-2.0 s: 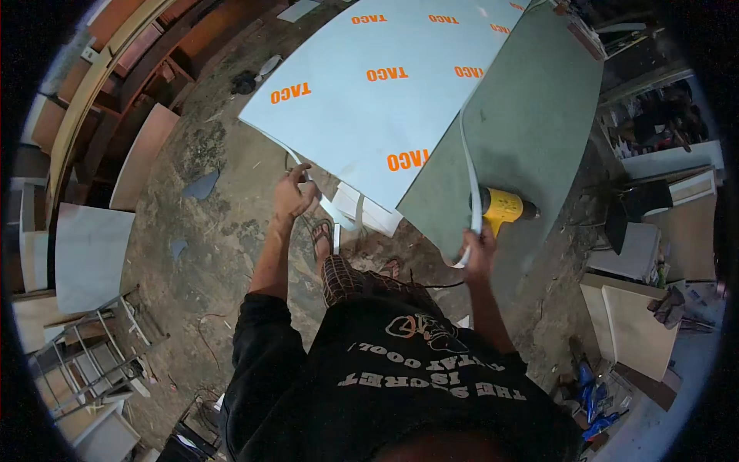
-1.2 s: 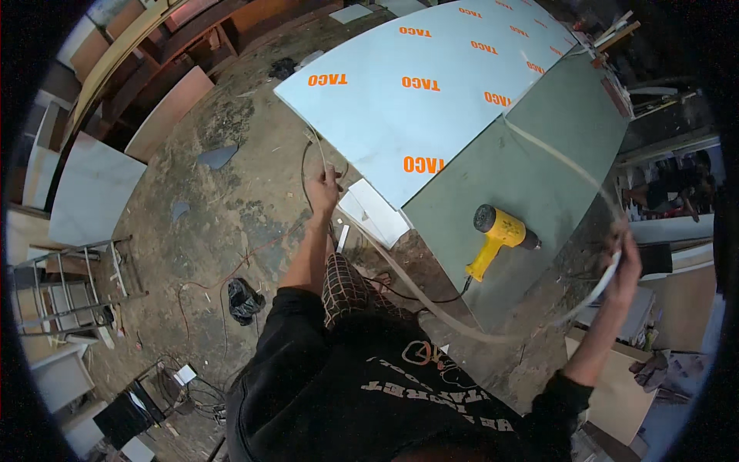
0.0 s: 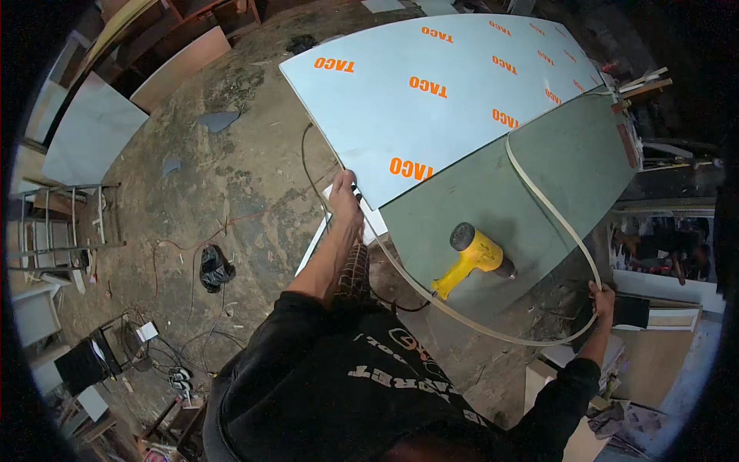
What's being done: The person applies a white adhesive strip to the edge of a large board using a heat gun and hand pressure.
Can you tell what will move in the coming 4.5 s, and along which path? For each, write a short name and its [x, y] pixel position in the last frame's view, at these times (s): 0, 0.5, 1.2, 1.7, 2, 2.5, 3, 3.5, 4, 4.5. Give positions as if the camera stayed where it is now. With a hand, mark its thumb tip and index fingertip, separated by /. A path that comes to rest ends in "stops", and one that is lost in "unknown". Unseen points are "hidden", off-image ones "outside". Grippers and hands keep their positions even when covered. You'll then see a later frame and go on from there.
long white edge banding strip: [599, 289] [589, 284] [545, 290] [535, 286] [537, 284] [531, 275] [490, 157] [482, 164] [495, 201] [495, 210]
left hand: [347, 173]/[352, 171] [344, 173]/[352, 169] [368, 190]/[369, 186] [366, 196]/[365, 192] [371, 199]/[372, 196] [379, 220]/[365, 210] [305, 101]/[312, 104] [328, 148]/[329, 135] [355, 200]/[351, 189] [307, 103]/[299, 100]
right hand: [591, 282]/[593, 290] [580, 277]/[581, 282] [541, 280]/[544, 283] [534, 274]/[535, 279] [532, 273]/[537, 278] [531, 244]/[550, 227] [401, 135]/[400, 115] [398, 135]/[396, 116] [404, 158]/[403, 129] [449, 283]/[473, 281]

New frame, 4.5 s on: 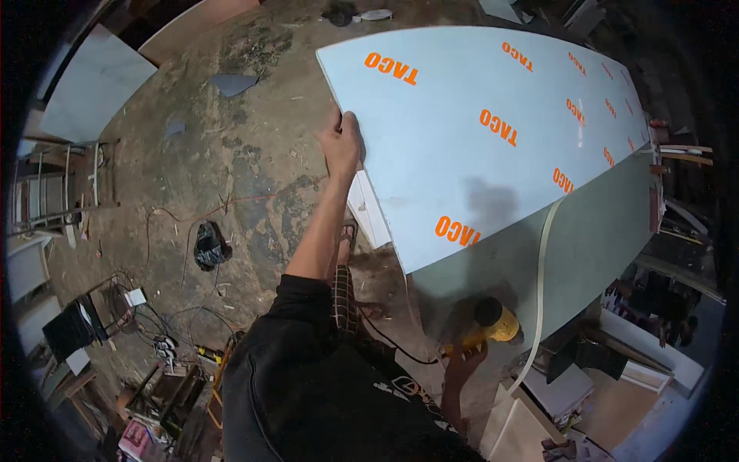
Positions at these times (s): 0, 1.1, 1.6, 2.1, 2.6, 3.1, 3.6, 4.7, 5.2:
yellow heat gun: [493, 325] [521, 339] [481, 402] [398, 407] [396, 362] [395, 323] [360, 307] [340, 308] [326, 279]
long white edge banding strip: [538, 335] [504, 308] [511, 356] [486, 399] stops
left hand: [349, 113]/[338, 103] [369, 152]/[355, 127] [359, 303]/[355, 296] [383, 317]/[392, 319] [368, 340]/[369, 333] [373, 342]/[374, 326] [347, 315]/[350, 300] [300, 138]/[322, 126] [400, 88]/[428, 91]
right hand: [460, 342]/[481, 340] [486, 351]/[499, 347] [455, 384]/[464, 382] [390, 382]/[399, 382] [404, 347]/[397, 345] [392, 316]/[374, 315] [401, 356]/[411, 352] [320, 300]/[321, 293] [314, 248]/[319, 247]

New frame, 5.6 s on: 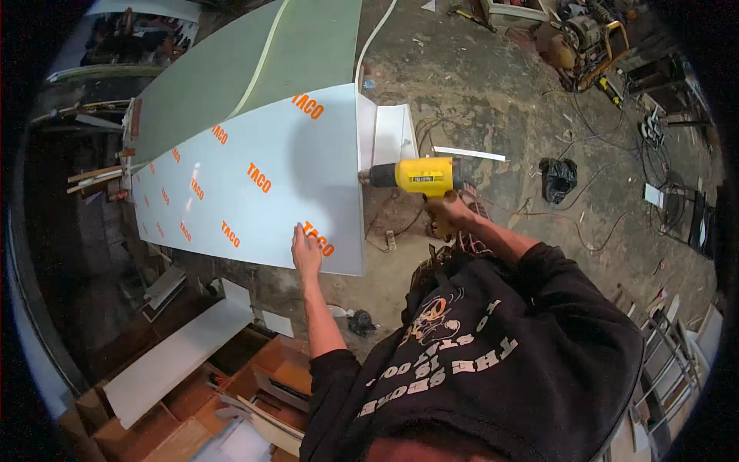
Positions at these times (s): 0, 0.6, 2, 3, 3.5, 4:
yellow heat gun: [424, 178] [420, 105] [420, 226] [418, 238] [399, 115] [408, 107]
left hand: [311, 236]/[299, 225] [310, 237]/[297, 226] [305, 231]/[298, 215] [294, 221]/[288, 206] [298, 235]/[292, 227] [302, 242]/[296, 235]
right hand: [425, 196]/[423, 195] [417, 128]/[416, 124] [427, 250]/[424, 246] [424, 263]/[420, 253] [405, 141]/[405, 142] [414, 135]/[412, 134]

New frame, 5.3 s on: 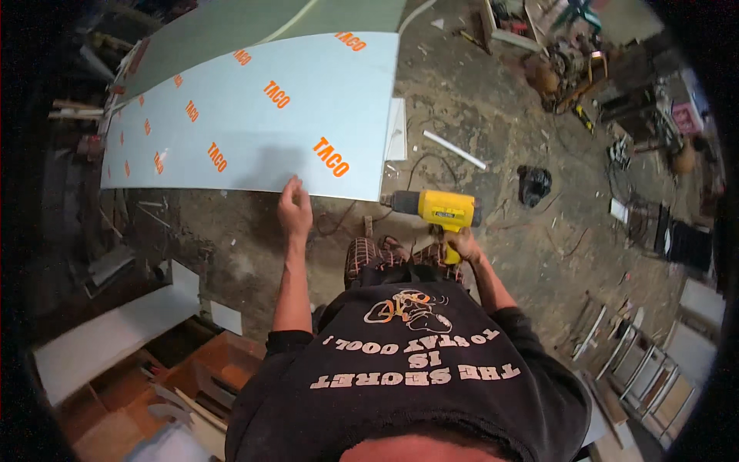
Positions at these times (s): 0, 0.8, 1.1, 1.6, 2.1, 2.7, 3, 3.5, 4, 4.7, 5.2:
yellow heat gun: [446, 211] [582, 216] [570, 216] [553, 215] [536, 215] [532, 240] [526, 224] [496, 203] [410, 216] [210, 204] [130, 229]
left hand: [303, 189]/[294, 176] [352, 183]/[353, 175] [326, 181]/[331, 174] [329, 181]/[336, 175] [384, 195]/[386, 189] [393, 194]/[360, 194] [361, 192]/[332, 188] [270, 173]/[271, 176] [301, 255]/[307, 255] [237, 308]/[244, 309] [156, 261]/[163, 257]
right hand: [445, 236]/[444, 234] [523, 200]/[532, 192] [501, 180]/[511, 171] [525, 214]/[533, 203] [528, 231]/[537, 217] [527, 254]/[532, 236] [521, 239]/[526, 221] [491, 223]/[499, 198] [394, 226]/[405, 204] [217, 215]/[210, 199] [135, 232]/[131, 220]

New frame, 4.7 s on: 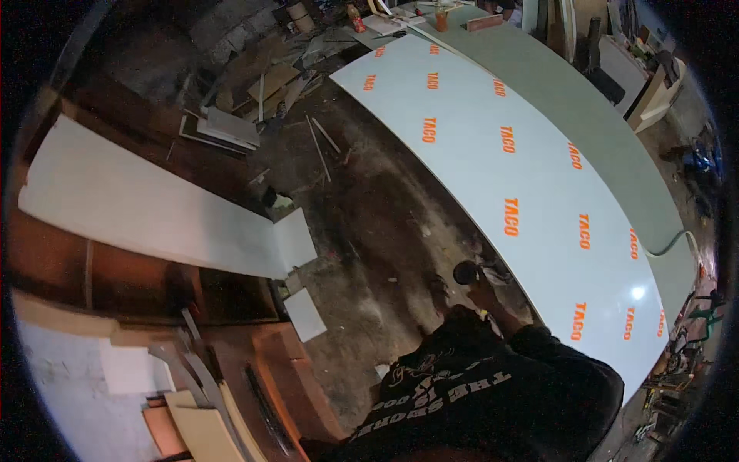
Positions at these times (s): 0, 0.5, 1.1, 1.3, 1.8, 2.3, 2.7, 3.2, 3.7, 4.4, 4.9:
yellow heat gun: [466, 275] [354, 183] [307, 134] [314, 114] [353, 122] [358, 132] [347, 134] [339, 126] [350, 130] [391, 191] [361, 143]
left hand: [384, 374]/[386, 377] [337, 240]/[347, 242] [300, 136]/[315, 138] [309, 121]/[321, 126] [328, 80]/[334, 83] [346, 82]/[356, 86] [333, 95]/[343, 100] [333, 89]/[333, 92] [325, 92]/[324, 95] [337, 109]/[339, 112] [322, 115]/[324, 120]
right hand: [465, 294]/[472, 271] [363, 199]/[366, 174] [316, 144]/[317, 128] [317, 118]/[321, 107] [356, 126]/[360, 123] [349, 134]/[357, 139] [333, 139]/[347, 142] [325, 129]/[332, 130] [339, 126]/[347, 129] [376, 179]/[384, 183] [337, 150]/[353, 150]

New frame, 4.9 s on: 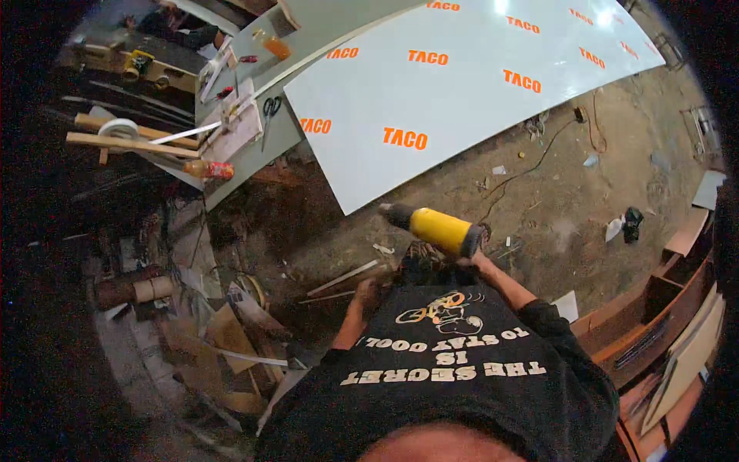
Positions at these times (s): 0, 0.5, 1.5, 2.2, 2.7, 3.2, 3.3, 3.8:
yellow heat gun: [438, 229] [449, 220] [602, 152] [627, 123] [667, 112] [680, 103] [680, 101] [674, 89]
left hand: [380, 279]/[384, 279] [390, 274]/[392, 278] [505, 182]/[498, 185] [560, 126]/[554, 129] [598, 86]/[597, 90] [613, 78]/[608, 84] [615, 80]/[611, 88] [634, 125]/[630, 129]
right hand: [444, 263]/[443, 242] [454, 241]/[459, 227] [594, 159]/[596, 154] [619, 129]/[622, 124] [664, 111]/[662, 111] [677, 103]/[676, 107] [677, 101]/[677, 105] [674, 93]/[673, 95]

